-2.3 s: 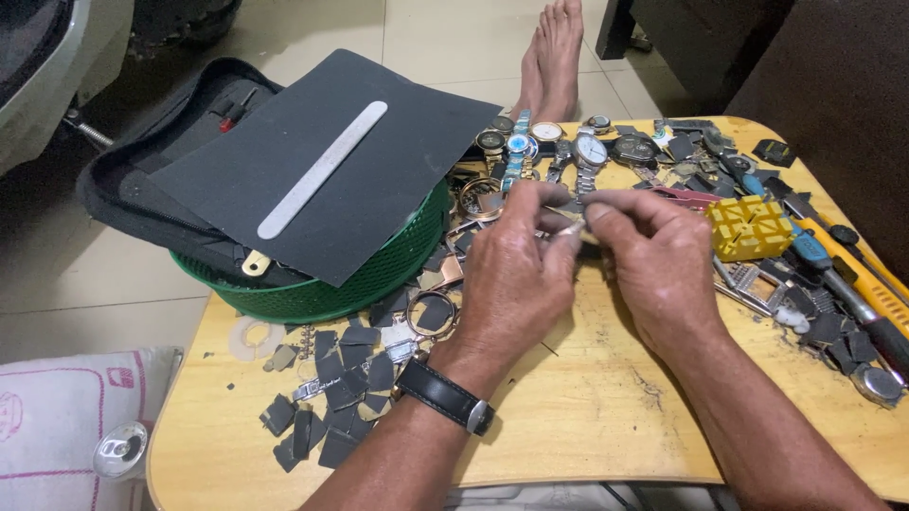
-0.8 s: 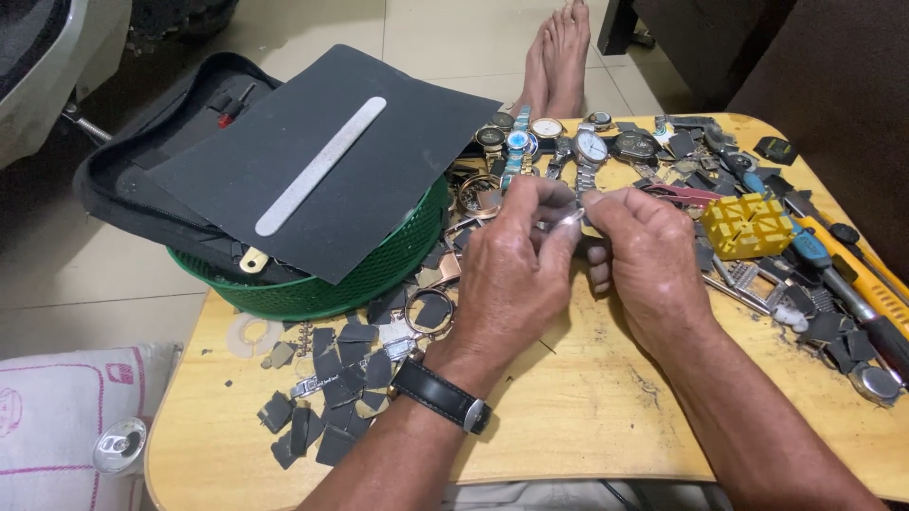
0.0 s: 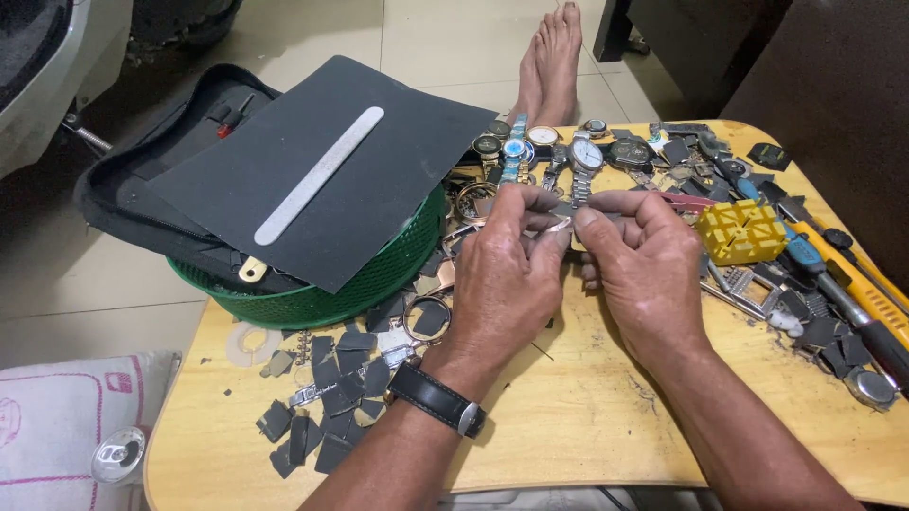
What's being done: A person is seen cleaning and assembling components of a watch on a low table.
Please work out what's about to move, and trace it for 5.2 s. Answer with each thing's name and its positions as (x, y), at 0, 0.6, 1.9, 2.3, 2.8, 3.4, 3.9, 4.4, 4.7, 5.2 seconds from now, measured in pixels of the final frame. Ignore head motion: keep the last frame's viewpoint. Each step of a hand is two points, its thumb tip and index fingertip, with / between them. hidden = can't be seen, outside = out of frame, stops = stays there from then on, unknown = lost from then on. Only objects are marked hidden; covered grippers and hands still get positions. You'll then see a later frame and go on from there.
round metal watch case: (555, 227) (553, 231) (561, 238) (565, 244) (563, 238) (557, 231) (553, 225) (544, 219) (560, 227) (555, 221)
small dark sandpaper piece: (568, 217) (570, 219) (576, 228) (584, 233) (578, 226) (572, 222) (571, 227) (562, 227) (580, 211) (588, 220)
left hand: (558, 240)/(552, 207) (557, 241)/(546, 207) (563, 245)/(558, 215) (564, 251)/(564, 221) (564, 246)/(558, 216) (559, 243)/(554, 215) (553, 236)/(546, 211) (544, 223)/(534, 195) (557, 225)/(554, 203) (529, 210)/(534, 193)
right hand: (584, 222)/(592, 202) (584, 227)/(598, 207) (585, 227)/(601, 202) (594, 223)/(611, 196) (589, 223)/(600, 205) (587, 220)/(602, 204) (577, 215)/(568, 222) (573, 221)/(567, 202) (605, 193)/(586, 223) (608, 207)/(591, 211)

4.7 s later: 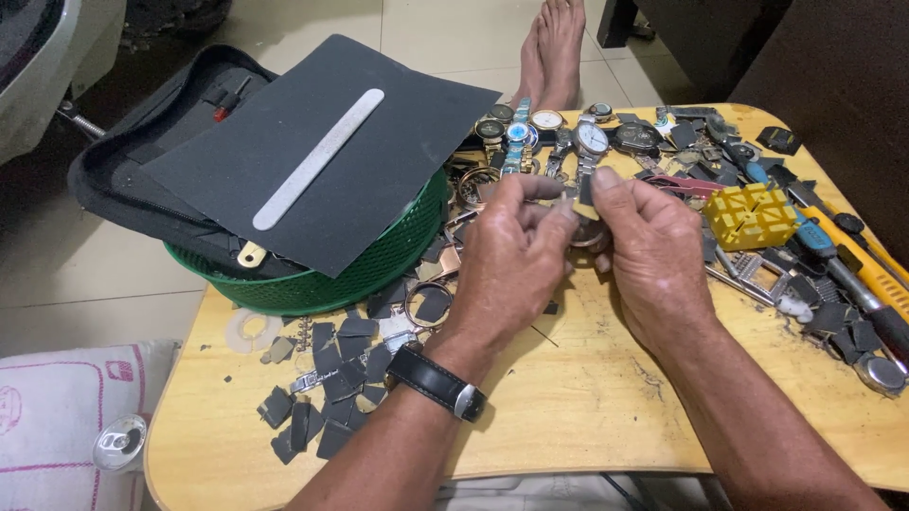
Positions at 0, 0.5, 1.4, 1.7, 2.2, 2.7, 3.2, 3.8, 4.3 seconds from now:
round metal watch case: (565, 213) (560, 207) (571, 206) (574, 209) (599, 224) (600, 226) (584, 220) (594, 227) (584, 223)
small dark sandpaper piece: (585, 197) (593, 207) (587, 219) (594, 219) (606, 197) (601, 189) (596, 192) (600, 194) (601, 204)
left hand: (562, 211)/(559, 189) (534, 195)/(538, 178) (556, 203)/(553, 184) (555, 206)/(553, 190) (580, 217)/(585, 195) (571, 213)/(576, 195) (568, 203)/(575, 195) (578, 220)/(578, 197) (569, 211)/(568, 188)
right hand: (611, 179)/(591, 210) (614, 193)/(596, 198) (599, 190)/(602, 181) (602, 187)/(604, 181) (618, 180)/(607, 177) (616, 178)/(599, 171) (608, 179)/(593, 177) (615, 188)/(597, 178) (615, 201)/(599, 183)

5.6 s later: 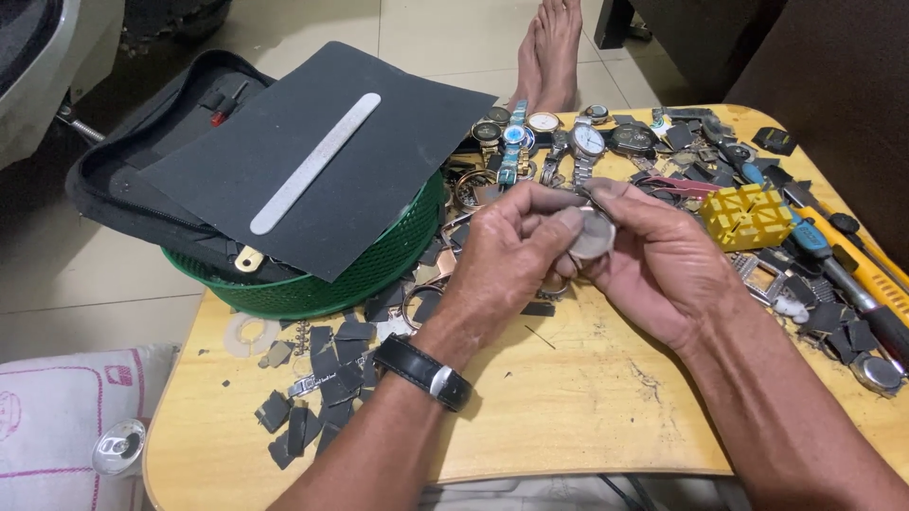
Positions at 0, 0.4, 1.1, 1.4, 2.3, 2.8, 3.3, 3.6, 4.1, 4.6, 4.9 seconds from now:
round metal watch case: (591, 234) (579, 220) (557, 222) (559, 231) (568, 228) (567, 226) (553, 227) (567, 228) (557, 223) (557, 207) (555, 212)
small dark sandpaper piece: (588, 196) (595, 197) (573, 205) (569, 207) (588, 222) (591, 219) (581, 223) (593, 219) (584, 220) (581, 213) (572, 217)
left hand: (576, 224)/(578, 210) (569, 217)/(561, 205) (567, 234)/(562, 217) (564, 243)/(563, 236) (564, 242)/(563, 231) (565, 241)/(567, 225) (563, 240)/(561, 226) (567, 243)/(568, 230) (565, 238)/(562, 224) (559, 209)/(544, 195) (544, 201)/(535, 194)
right hand: (608, 194)/(584, 180) (604, 180)/(587, 182) (588, 201)/(580, 192) (584, 211)/(582, 184) (600, 197)/(603, 194) (604, 197)/(604, 195) (595, 199)/(601, 197) (603, 198)/(609, 191) (600, 199)/(603, 192) (595, 187)/(590, 183) (586, 189)/(578, 211)

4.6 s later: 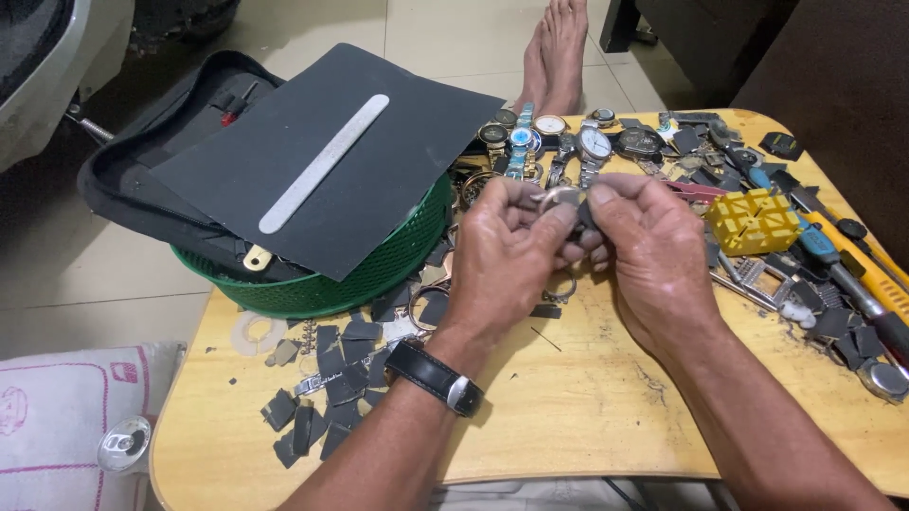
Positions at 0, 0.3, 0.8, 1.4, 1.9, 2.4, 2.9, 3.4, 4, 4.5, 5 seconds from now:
left hand: (563, 208)/(548, 193) (549, 199)/(539, 193) (548, 199)/(546, 192) (547, 194)/(549, 187) (550, 204)/(560, 198) (535, 198)/(547, 193) (545, 198)/(553, 197) (540, 196)/(549, 191) (565, 210)/(561, 192) (558, 201)/(556, 186) (553, 201)/(559, 180)
right hand: (599, 186)/(595, 182) (591, 188)/(582, 210) (589, 191)/(588, 217) (608, 185)/(620, 181) (598, 192)/(590, 186) (591, 201)/(585, 188) (591, 193)/(589, 180) (591, 198)/(594, 180) (598, 184)/(597, 176) (616, 188)/(608, 187) (593, 199)/(593, 188)

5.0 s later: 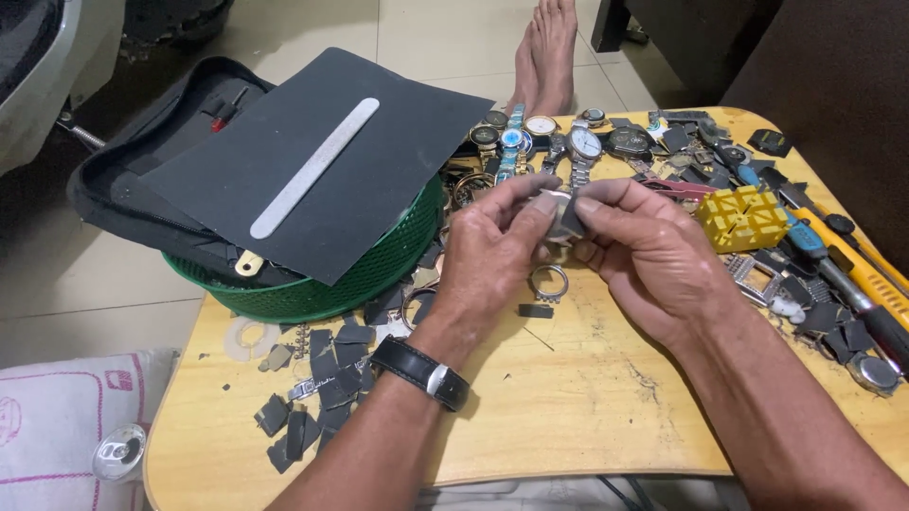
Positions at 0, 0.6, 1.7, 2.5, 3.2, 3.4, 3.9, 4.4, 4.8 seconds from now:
round metal watch case: (555, 213) (565, 222) (562, 212) (567, 233) (546, 220) (557, 218) (554, 205) (551, 211) (559, 211)
left hand: (543, 203)/(549, 183) (551, 209)/(559, 188) (541, 198)/(540, 191) (564, 230)/(557, 192) (545, 227)/(544, 174) (558, 225)/(562, 181) (536, 203)/(535, 180) (543, 207)/(537, 187) (550, 206)/(542, 206)
right hand: (583, 201)/(582, 190) (594, 194)/(589, 180) (596, 193)/(588, 184) (584, 199)/(585, 180) (574, 201)/(570, 196) (590, 192)/(586, 187) (581, 189)/(572, 187) (582, 197)/(586, 178) (594, 186)/(597, 179)

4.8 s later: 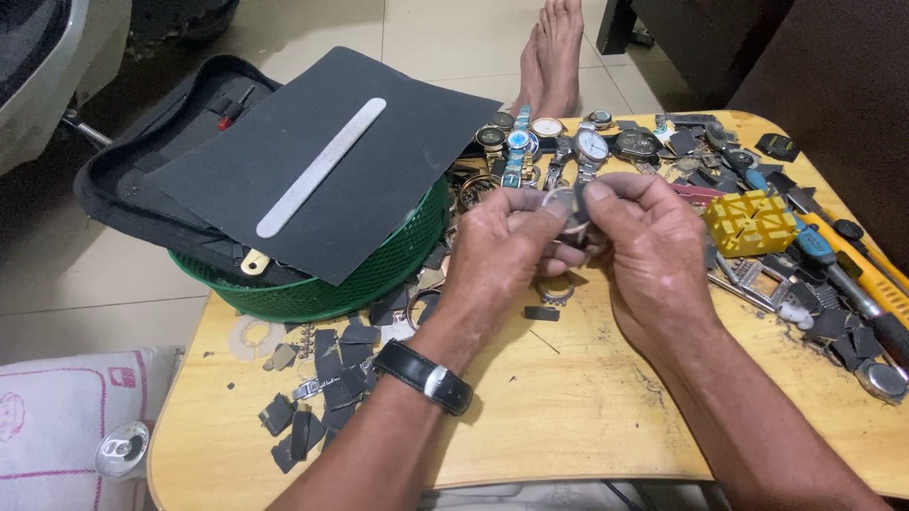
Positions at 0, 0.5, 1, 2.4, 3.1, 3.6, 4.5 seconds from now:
left hand: (557, 206)/(548, 206) (569, 213)/(548, 174) (543, 200)/(547, 191) (536, 189)/(549, 185) (540, 191)/(552, 184) (568, 210)/(561, 183) (581, 212)/(582, 203)
right hand: (601, 187)/(604, 179) (610, 182)/(613, 175) (595, 195)/(599, 191) (587, 186)/(585, 178) (582, 185)/(585, 182) (599, 185)/(598, 179) (609, 184)/(605, 169)

